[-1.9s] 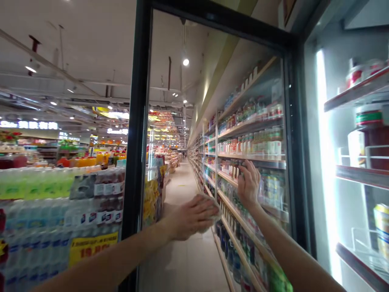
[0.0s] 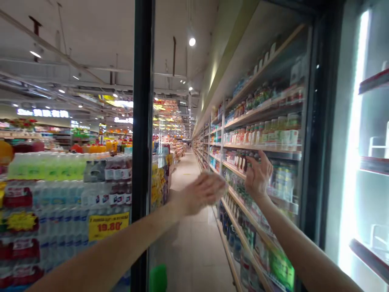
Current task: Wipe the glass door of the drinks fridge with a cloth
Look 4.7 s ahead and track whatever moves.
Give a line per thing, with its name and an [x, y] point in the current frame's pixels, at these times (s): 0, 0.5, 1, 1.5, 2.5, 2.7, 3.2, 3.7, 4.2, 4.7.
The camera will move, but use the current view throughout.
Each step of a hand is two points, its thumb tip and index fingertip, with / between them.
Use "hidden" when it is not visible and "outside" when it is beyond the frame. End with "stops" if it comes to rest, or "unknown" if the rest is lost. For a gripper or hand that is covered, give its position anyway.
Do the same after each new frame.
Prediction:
small whitish cleaning cloth: [215, 185] [191, 156] [213, 189] [190, 176] [213, 197] [190, 158] [211, 176] [188, 143] [216, 182] [208, 175]
left hand: [209, 193]/[221, 185] [204, 186]/[210, 172] [206, 192]/[216, 180] [195, 193]/[205, 184] [206, 196]/[218, 188] [202, 186]/[212, 175] [209, 186]/[220, 178] [204, 170]/[210, 157] [212, 188]/[222, 179] [212, 195]/[221, 185]
right hand: [249, 166]/[246, 156] [246, 168]/[244, 157] [238, 175]/[234, 166] [240, 173]/[235, 163] [240, 176]/[234, 167] [240, 176]/[236, 165] [242, 175]/[239, 163] [239, 177]/[233, 169] stops

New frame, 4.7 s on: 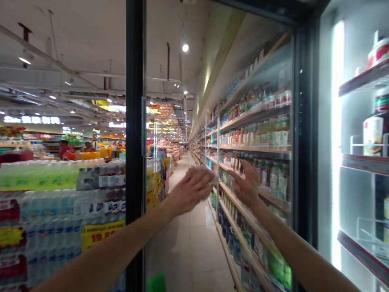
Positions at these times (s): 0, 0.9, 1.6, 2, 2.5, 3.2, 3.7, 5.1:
small whitish cleaning cloth: [202, 178] [215, 190] [211, 179] [218, 201] [204, 172] [208, 175] [217, 200] [202, 177]
left hand: [207, 198]/[215, 188] [212, 199]/[219, 191] [214, 197]/[220, 188] [217, 206]/[223, 199] [214, 198]/[219, 189] [216, 202]/[222, 195] [216, 206]/[222, 201] [198, 201]/[192, 176]
right hand: [233, 179]/[227, 170] [236, 178]/[231, 167] [238, 178]/[232, 169] [238, 178]/[233, 168] [238, 178]/[233, 167] [239, 178]/[234, 167] [239, 177]/[233, 167] [202, 187]/[198, 174]

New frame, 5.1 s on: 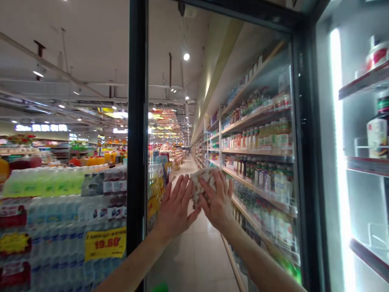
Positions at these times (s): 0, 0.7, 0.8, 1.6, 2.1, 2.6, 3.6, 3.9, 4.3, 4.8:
small whitish cleaning cloth: [204, 184] [268, 169] [276, 169] [276, 172] [281, 171] [234, 172] [292, 163] [230, 183] [245, 179] [267, 173]
left hand: [201, 209]/[194, 182] [199, 202]/[192, 180] [199, 202]/[192, 180] [198, 202]/[192, 180] [198, 201]/[193, 180] [197, 201]/[193, 181] [196, 199]/[193, 180] [196, 199]/[192, 180] [196, 200]/[193, 181] [193, 199]/[193, 183]
right hand: [204, 194]/[201, 181] [256, 176]/[253, 164] [263, 174]/[262, 160] [259, 175]/[261, 165] [261, 173]/[264, 161] [240, 179]/[238, 166] [273, 169]/[275, 157] [238, 188]/[231, 178] [244, 187]/[240, 174] [248, 183]/[251, 168]

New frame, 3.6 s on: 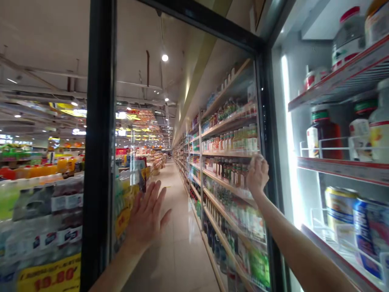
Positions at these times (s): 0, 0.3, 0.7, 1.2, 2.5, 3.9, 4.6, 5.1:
small whitish cleaning cloth: [258, 165] [206, 188] [220, 182] [238, 175] [200, 195] [204, 197] [203, 190] [236, 173]
left hand: [171, 209]/[167, 188] [170, 208]/[166, 189] [171, 209]/[166, 189] [167, 209]/[167, 191] [164, 211]/[169, 195] [167, 217]/[171, 200] stops
right hand: [243, 171]/[245, 160] [214, 192]/[207, 182] [219, 190]/[215, 178] [223, 185]/[225, 171] [206, 201]/[201, 190] [208, 203]/[202, 192] [207, 196]/[201, 185] [221, 187]/[221, 173]

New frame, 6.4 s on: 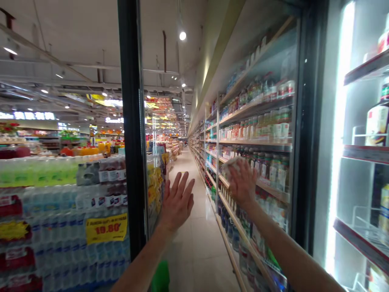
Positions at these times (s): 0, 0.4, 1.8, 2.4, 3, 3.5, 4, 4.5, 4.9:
small whitish cleaning cloth: [235, 169] [260, 163] [260, 162] [249, 166] [228, 173] [259, 162] [245, 164] [230, 177] [241, 168]
right hand: [231, 177]/[228, 165] [243, 175]/[244, 162] [244, 174]/[245, 161] [241, 175]/[245, 161] [236, 175]/[235, 162] [247, 172]/[248, 158] [241, 173]/[242, 160] [233, 183]/[228, 172] [237, 175]/[235, 164]

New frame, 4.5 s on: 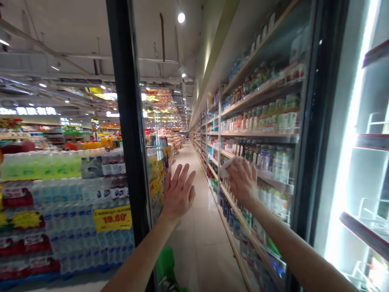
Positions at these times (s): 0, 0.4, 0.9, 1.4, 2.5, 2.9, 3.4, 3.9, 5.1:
small whitish cleaning cloth: [233, 169] [244, 159] [262, 151] [232, 164] [243, 160] [237, 162] [230, 164] [254, 153] [263, 152]
right hand: [235, 174]/[231, 163] [240, 167]/[238, 156] [249, 162]/[250, 149] [238, 167]/[235, 156] [241, 169]/[240, 156] [238, 168]/[236, 155] [234, 169]/[230, 158] [243, 165]/[242, 152] [247, 163]/[248, 150]

